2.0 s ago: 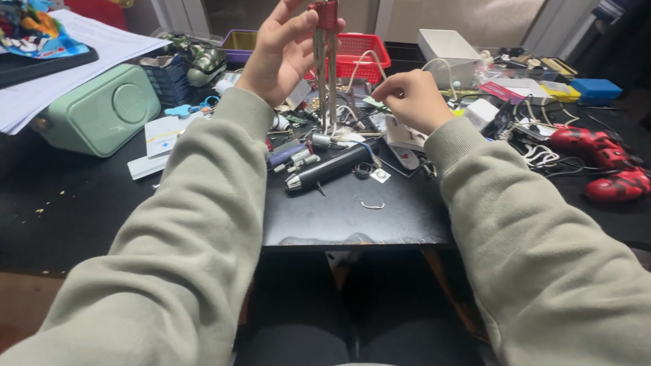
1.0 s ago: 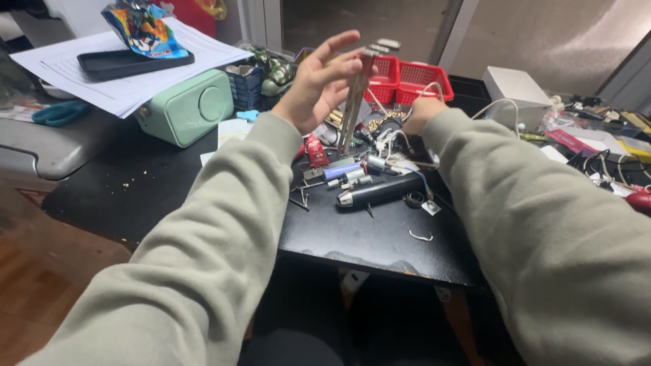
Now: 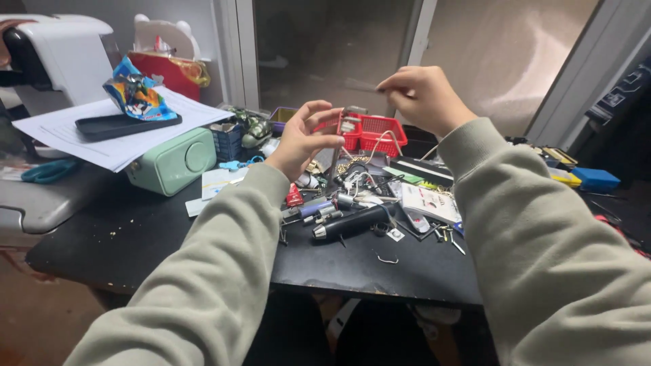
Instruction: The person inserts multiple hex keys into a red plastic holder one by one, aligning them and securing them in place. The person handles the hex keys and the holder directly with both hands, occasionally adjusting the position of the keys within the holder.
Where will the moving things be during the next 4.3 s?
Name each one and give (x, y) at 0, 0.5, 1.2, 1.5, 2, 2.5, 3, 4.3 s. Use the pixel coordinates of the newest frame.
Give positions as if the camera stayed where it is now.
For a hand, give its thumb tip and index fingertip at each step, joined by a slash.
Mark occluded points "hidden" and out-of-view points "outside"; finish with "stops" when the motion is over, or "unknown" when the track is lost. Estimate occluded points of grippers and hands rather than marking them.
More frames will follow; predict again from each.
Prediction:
red holder with hex keys: (339, 142) (333, 142) (337, 157) (335, 163) (343, 157) (349, 150) (347, 153) (321, 143)
dark long hex key: (382, 89) (358, 106) (364, 112) (365, 116) (362, 109) (349, 152) (347, 156) hidden
left hand: (341, 143)/(330, 110) (343, 154)/(328, 115) (347, 163)/(333, 119) (350, 167)/(338, 117) (356, 157)/(338, 110) (354, 143)/(335, 104) (354, 145)/(336, 109) (323, 130)/(316, 112)
right hand: (385, 93)/(375, 93) (381, 90)/(374, 102) (392, 87)/(380, 105) (383, 93)/(373, 107) (379, 83)/(367, 79) (372, 106)/(357, 94) (387, 112)/(368, 105) (376, 147)/(374, 143)

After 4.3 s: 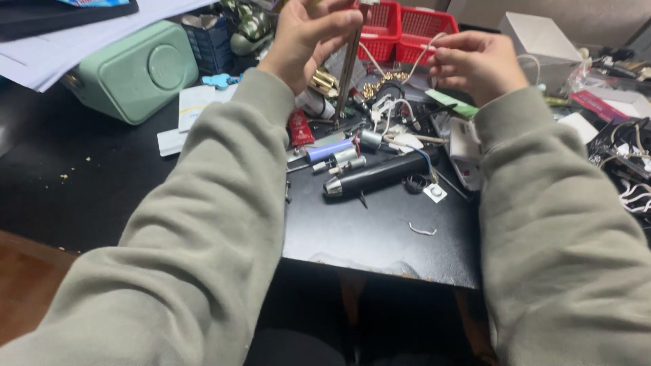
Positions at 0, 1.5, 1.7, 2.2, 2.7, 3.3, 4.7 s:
red holder with hex keys: (352, 46) (306, 49) (244, 52) (217, 68) (242, 71) (250, 60) (296, 65)
black cylindrical tool with silver tip: (378, 175) (378, 175) (372, 173) (381, 172) (392, 175) hidden (466, 184)
left hand: (357, 22)/outside (315, 10)/outside (249, 14)/outside (218, 32)/(191, 4) (249, 47)/(226, 12) (256, 40)/(206, 21) (307, 56)/(263, 33)
right hand: (433, 55)/(430, 48) (410, 153)/(406, 145) (361, 187)/(359, 174) (377, 199)/(368, 172) (382, 197)/(360, 170) (341, 179)/(341, 155) (345, 169)/(345, 161)

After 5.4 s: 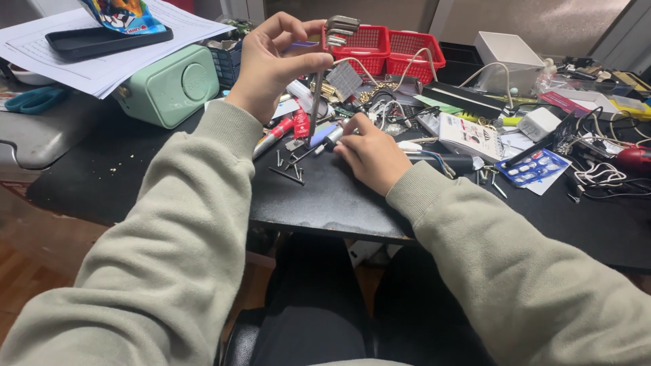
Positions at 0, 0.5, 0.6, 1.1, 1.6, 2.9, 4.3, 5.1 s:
red holder with hex keys: (322, 69) (330, 65) (331, 63) (343, 65) (350, 70) (358, 42) (341, 39) (356, 39)
left hand: (331, 62)/(300, 44) (339, 58)/(309, 42) (341, 57)/(311, 42) (353, 56)/(323, 42) (361, 59)/(332, 47) (368, 29)/(336, 16) (345, 21)/(317, 15) (363, 21)/(336, 13)
right hand: (335, 149)/(343, 151) (341, 146)/(343, 141) (342, 144)/(346, 139) (350, 137)/(350, 131) (351, 130)/(350, 124) (352, 131)/(348, 117) (371, 123)/(359, 110) (382, 115)/(371, 110)

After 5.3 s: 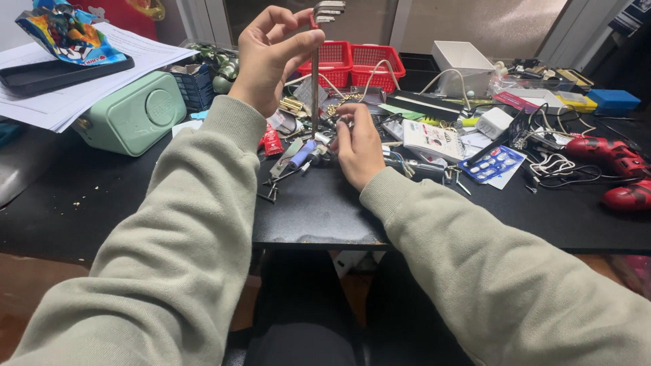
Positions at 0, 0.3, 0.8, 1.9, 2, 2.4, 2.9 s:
red holder with hex keys: (315, 55) (322, 54) (337, 45) (385, 50) (400, 48) (458, 54) (470, 59)
left hand: (320, 38)/(294, 31) (327, 37)/(301, 31) (344, 28)/(316, 23) (398, 37)/(370, 31) (412, 34)/(385, 29) (466, 49)/(448, 21) (483, 59)/(460, 36)
right hand: (341, 123)/(338, 115) (340, 132)/(327, 125) (339, 124)/(334, 117) (385, 81)/(381, 81) (404, 71)/(392, 74) (470, 66)/(441, 66) (466, 90)/(455, 80)

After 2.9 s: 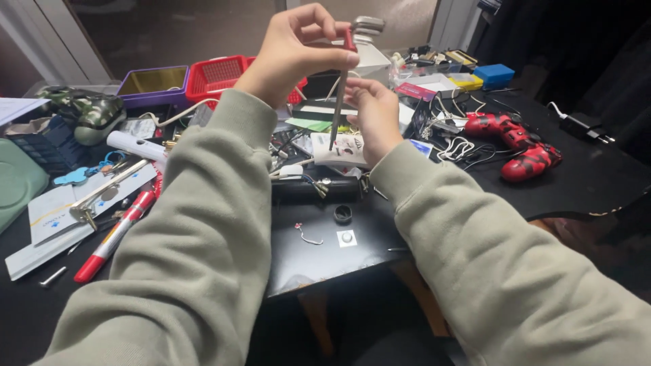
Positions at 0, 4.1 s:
red holder with hex keys: (346, 65) (306, 68)
left hand: (358, 63)/(328, 42) (315, 83)/(280, 58)
right hand: (359, 90)/(347, 82) outside

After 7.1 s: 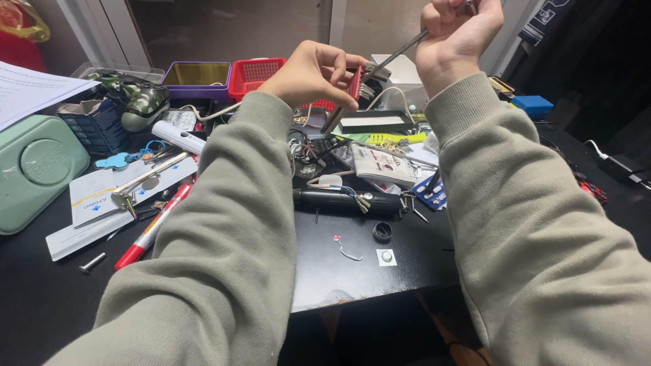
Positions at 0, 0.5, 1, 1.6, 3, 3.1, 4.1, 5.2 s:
red holder with hex keys: (351, 89) (345, 73) (335, 91) (346, 84) (341, 69) (341, 69) (335, 69) (347, 87)
long silver hex key: (403, 50) (357, 57) (401, 35) hidden hidden hidden hidden hidden
long silver hex key: hidden hidden (413, 83) (403, 38) hidden hidden hidden hidden
thin silver hex key: hidden hidden hidden hidden hidden hidden (407, 120) (380, 25)
left hand: (357, 108)/(329, 84) (356, 89)/(323, 72) (341, 110)/(322, 92) (351, 106)/(327, 87) (355, 80)/(326, 63) (354, 80)/(325, 63) (352, 78)/(349, 47) (362, 99)/(350, 52)
right hand: outside/(468, 7) (371, 38)/(372, 67) outside/(470, 8) outside (403, 60)/(399, 65) (392, 102)/(396, 106) (401, 120)/(399, 125) (371, 27)/(375, 15)

